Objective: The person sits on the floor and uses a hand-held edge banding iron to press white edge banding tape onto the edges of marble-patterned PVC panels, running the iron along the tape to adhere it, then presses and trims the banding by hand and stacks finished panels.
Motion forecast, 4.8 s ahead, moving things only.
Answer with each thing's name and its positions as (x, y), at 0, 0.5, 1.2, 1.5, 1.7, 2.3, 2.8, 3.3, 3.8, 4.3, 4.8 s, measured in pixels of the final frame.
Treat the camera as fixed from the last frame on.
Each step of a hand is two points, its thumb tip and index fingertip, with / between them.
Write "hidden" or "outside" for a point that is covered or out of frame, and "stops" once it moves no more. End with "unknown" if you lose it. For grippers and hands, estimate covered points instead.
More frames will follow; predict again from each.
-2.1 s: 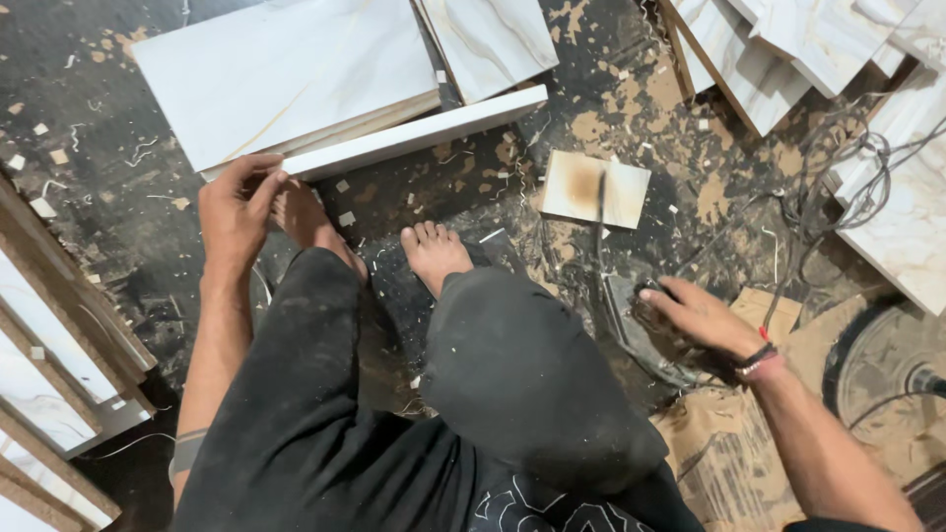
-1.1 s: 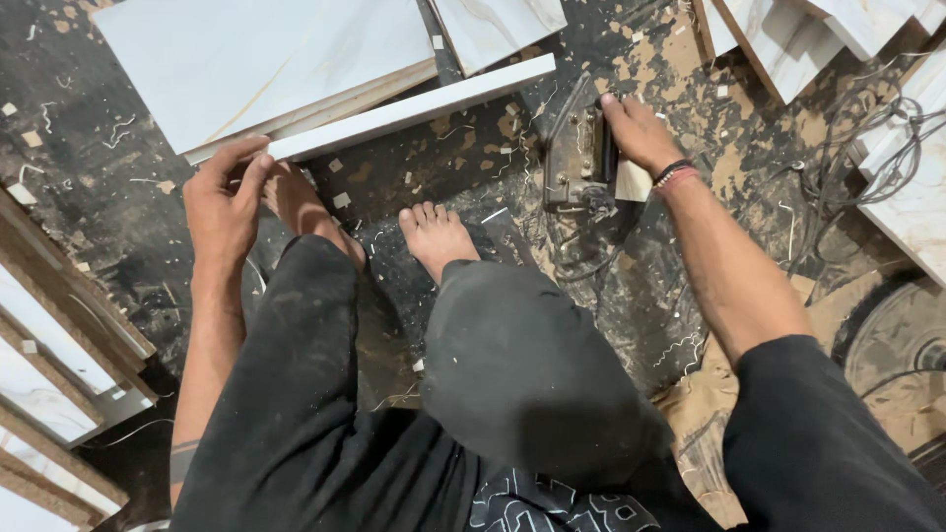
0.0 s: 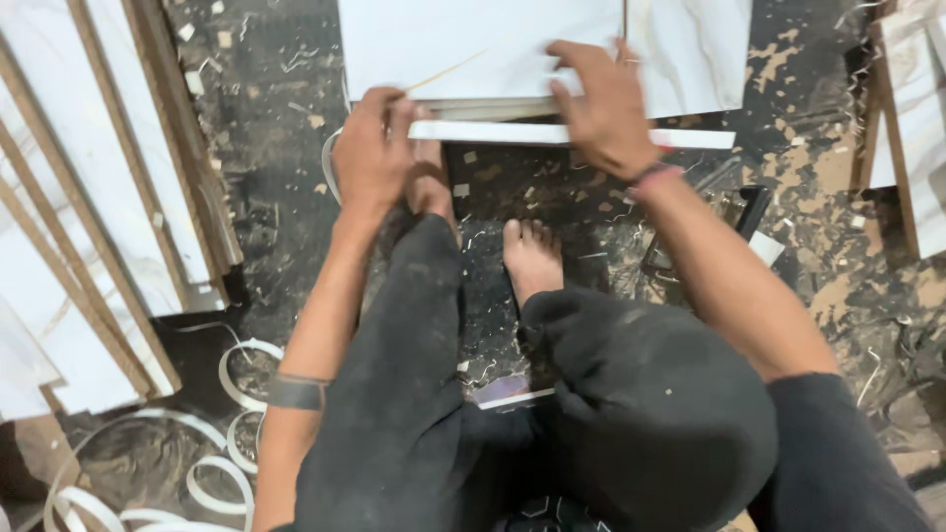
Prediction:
marble panel with wide gold veins: (547, 136) (539, 140) (558, 138) (583, 138) (568, 130) (566, 133) (550, 109) (577, 128) (557, 131) (551, 130) (563, 130)
white edge banding tape: (330, 166) (327, 170) (336, 157) (349, 154) (349, 156) (340, 158) (376, 269) (402, 259) (355, 295) (343, 309) (572, 86)
left hand: (419, 120)/(408, 98) (484, 166)/(478, 83) (467, 140)/(470, 103) (481, 150)/(480, 100) (478, 144)/(479, 98) (474, 144)/(480, 87) (483, 92)/(455, 13) (560, 113)/(553, 75) (472, 146)/(465, 67) (454, 125)/(452, 88) (528, 118)/(526, 96)
right hand: (547, 81)/(548, 39) (577, 121)/(582, 88) (581, 71)/(603, 105) (673, 69)/(681, 93) (501, 125)/(536, 88) (656, 152)/(673, 98) (635, 140)/(649, 106) (605, 118)/(632, 71) (641, 99)/(679, 28) (644, 94)/(657, 69) (639, 90)/(652, 73)

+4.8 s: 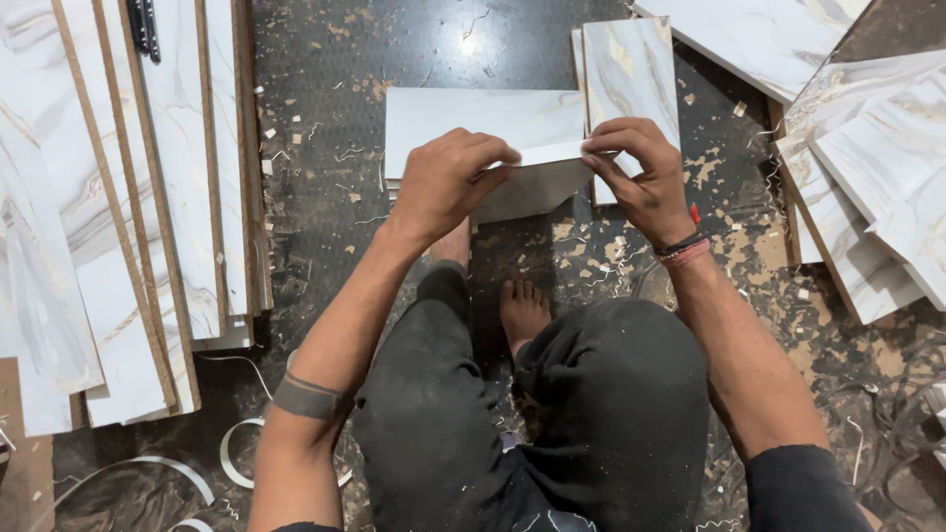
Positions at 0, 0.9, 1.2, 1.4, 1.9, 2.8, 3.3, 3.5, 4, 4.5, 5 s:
old metal iron with black handle: (655, 284) (675, 283) (667, 271) (655, 263) (679, 161) (500, 173) (504, 172) (514, 168) (505, 175) (512, 174) (519, 165)
marble panel with wide gold veins: (535, 180) (543, 175) (542, 178) (536, 178) (534, 180) (485, 199) stops
white edge banding tape: (540, 152) (394, 285) (296, 364) (291, 371) (293, 374) (277, 375) (279, 379) (276, 382) (274, 384) (267, 390) (291, 392)
left hand: (511, 169)/(510, 157) (500, 162)/(501, 149) (504, 162)/(500, 149) (501, 164)/(501, 146) (501, 163)/(501, 148) (456, 149)/(456, 152) (482, 152)/(476, 158) (482, 153)/(475, 161) (480, 153)/(473, 159) (472, 140)/(463, 140) (449, 203)/(426, 165)
right hand: (584, 158)/(590, 146) (701, 234)/(706, 253) (687, 227)/(672, 248) (674, 222)/(670, 248) (702, 31)/(707, 82) (488, 44)/(525, 77) (514, 62)/(526, 77) (538, 78)/(532, 63) (532, 74)/(518, 64) (535, 84)/(526, 68) (537, 69)/(529, 53)

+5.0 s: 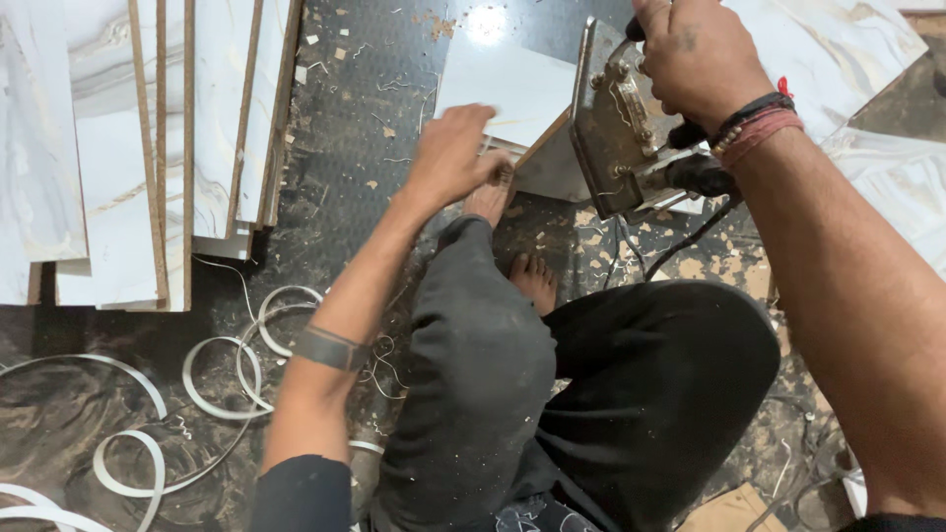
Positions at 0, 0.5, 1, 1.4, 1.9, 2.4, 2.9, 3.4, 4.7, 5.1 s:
old metal iron with black handle: (625, 121) (707, 143) (658, 132) (656, 138) (744, 460) (687, 337) (698, 306) stops
marble panel with wide gold veins: (547, 166) (591, 156) (573, 158) (564, 159) (605, 152) (593, 154) (609, 153) (627, 160) (652, 164) (645, 168)
left hand: (509, 152)/(494, 108) (560, 138)/(550, 132) (561, 138)/(558, 123) (550, 141)/(549, 125) (567, 137)/(571, 86) (554, 122)/(558, 106) (567, 123)/(567, 99) (550, 175)/(558, 142) (584, 159)/(577, 149) (598, 160)/(590, 141)
right hand: (650, 38)/(643, 20) (732, 37)/(751, 65) (671, 22)/(662, 36) (646, 38)/(656, 54) (733, 415)/(739, 423) (714, 299)/(707, 310) (733, 116)/(733, 94) (461, 92)/(483, 42) (526, 85)/(532, 82) (712, 107)/(700, 112)

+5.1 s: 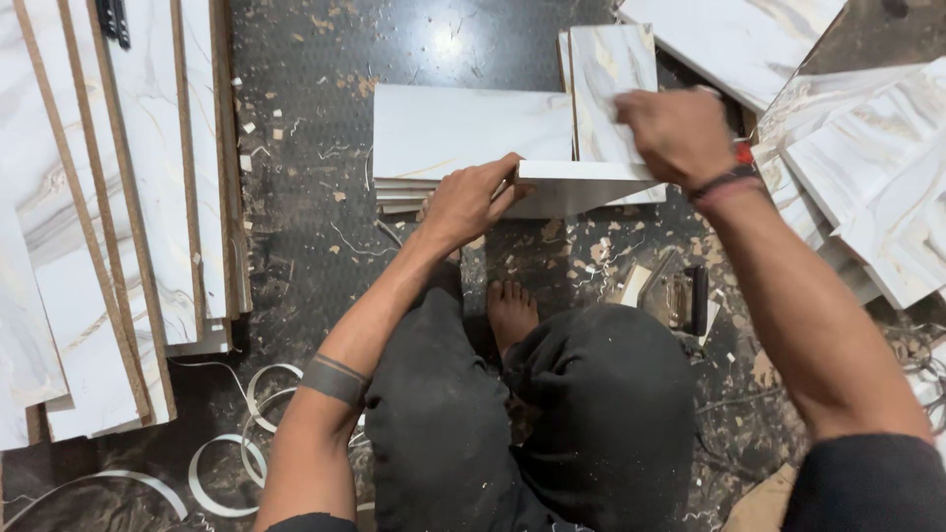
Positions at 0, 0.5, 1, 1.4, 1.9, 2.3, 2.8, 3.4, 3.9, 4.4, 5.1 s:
marble panel with wide gold veins: (576, 186) (601, 181) (659, 250) (746, 269) (698, 98) (640, 110) stops
white marble panel with thin gold vein: (470, 129) (470, 129) (470, 129) (470, 129) (470, 129) (470, 129) (470, 129) (470, 129) (478, 142) (496, 158) (537, 198)
white edge banding tape: (273, 393) (273, 393) (273, 393) (273, 393) (273, 393) (273, 393) (273, 393) (273, 393) (306, 327) (374, 284) (368, 324)
left hand: (526, 191)/(514, 173) (530, 173)/(524, 156) (538, 247)/(537, 232) (500, 239)/(501, 230) (489, 241)/(495, 236) (476, 253)/(466, 243) (482, 257)/(470, 249) (398, 260)/(365, 237) (411, 250)/(403, 244) (407, 242)/(397, 234) (461, 178)/(451, 151)
right hand: (624, 113)/(618, 118) (649, 215)/(615, 226) (642, 268)/(650, 244) (791, 337)/(797, 314) (677, 171)/(701, 164) (726, 250)/(734, 243) (690, 372)/(726, 408) (594, 320)/(601, 311) (554, 231)/(551, 177) (551, 249)/(532, 220) (576, 172)/(577, 160)

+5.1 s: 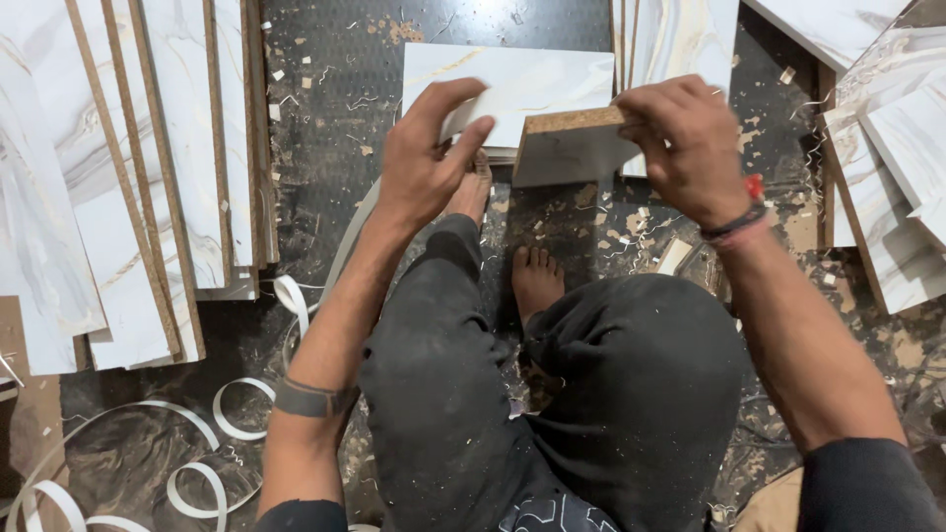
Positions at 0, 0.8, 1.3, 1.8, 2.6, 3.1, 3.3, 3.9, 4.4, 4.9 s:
old metal iron with black handle: (709, 273) (709, 273) (709, 273) (709, 273) (722, 280) (808, 152) (760, 98) (641, 95) (644, 87) (700, 87)
white marble panel with thin gold vein: (573, 145) (582, 125) (587, 122) (618, 120) (609, 125) (603, 128) (593, 135) (545, 139) (546, 134) (569, 131)
white edge banding tape: (343, 248) (306, 264) (313, 253) (339, 249) (308, 270) (272, 289) (269, 298) (247, 295) (231, 297) (246, 293)
left hand: (490, 121)/(481, 90) (563, 118)/(555, 83) (544, 112)/(559, 69) (596, 103)/(600, 90) (599, 105)/(599, 98) (599, 107)/(600, 100) (598, 104)/(598, 97) (531, 105)/(526, 95) (529, 101)/(529, 84) (532, 102)/(524, 83)
right hand: (621, 121)/(624, 107) (644, 102)/(646, 78) (675, 99)/(677, 67) (723, 108)/(735, 71) (732, 252)/(726, 258) (880, 84)/(861, 115) outside/(813, 6) outside outside outside

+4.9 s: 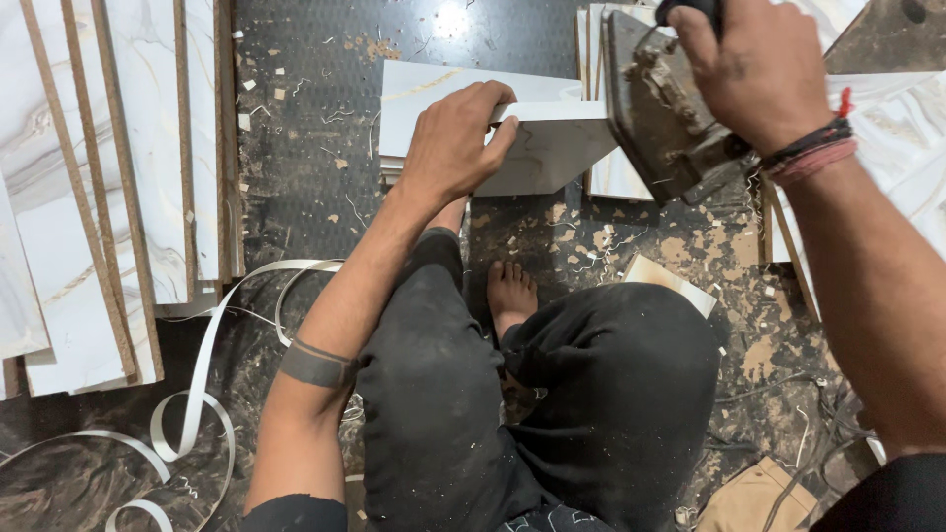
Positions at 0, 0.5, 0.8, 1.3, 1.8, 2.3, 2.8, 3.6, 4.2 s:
old metal iron with black handle: (665, 111) (565, 116) (557, 113) (548, 106) (557, 104) (562, 112) (687, 115) (672, 301) hidden
white marble panel with thin gold vein: (547, 148) (507, 161) (506, 162) (509, 163) (509, 167) (505, 167) (550, 153) (569, 150) (609, 133)
white edge banding tape: (226, 300) (210, 319) (197, 324) (189, 333) (190, 327) (205, 327) (244, 300) stops
left hand: (512, 120)/(505, 101) (492, 106)/(487, 115) (502, 103)/(492, 118) (508, 103)/(498, 117) (508, 124)/(509, 95) (502, 124)/(481, 95) (509, 135)/(511, 118) (509, 141)/(507, 123) (506, 147)/(497, 130)
right hand: (680, 19)/(702, 19) (567, 10)/(589, 13) (562, 8)/(583, 6) (563, 6)/outside (562, 8)/outside (557, 23)/outside (696, 38)/(741, 17) (668, 291)/(673, 276) (449, 103)/(444, 85)

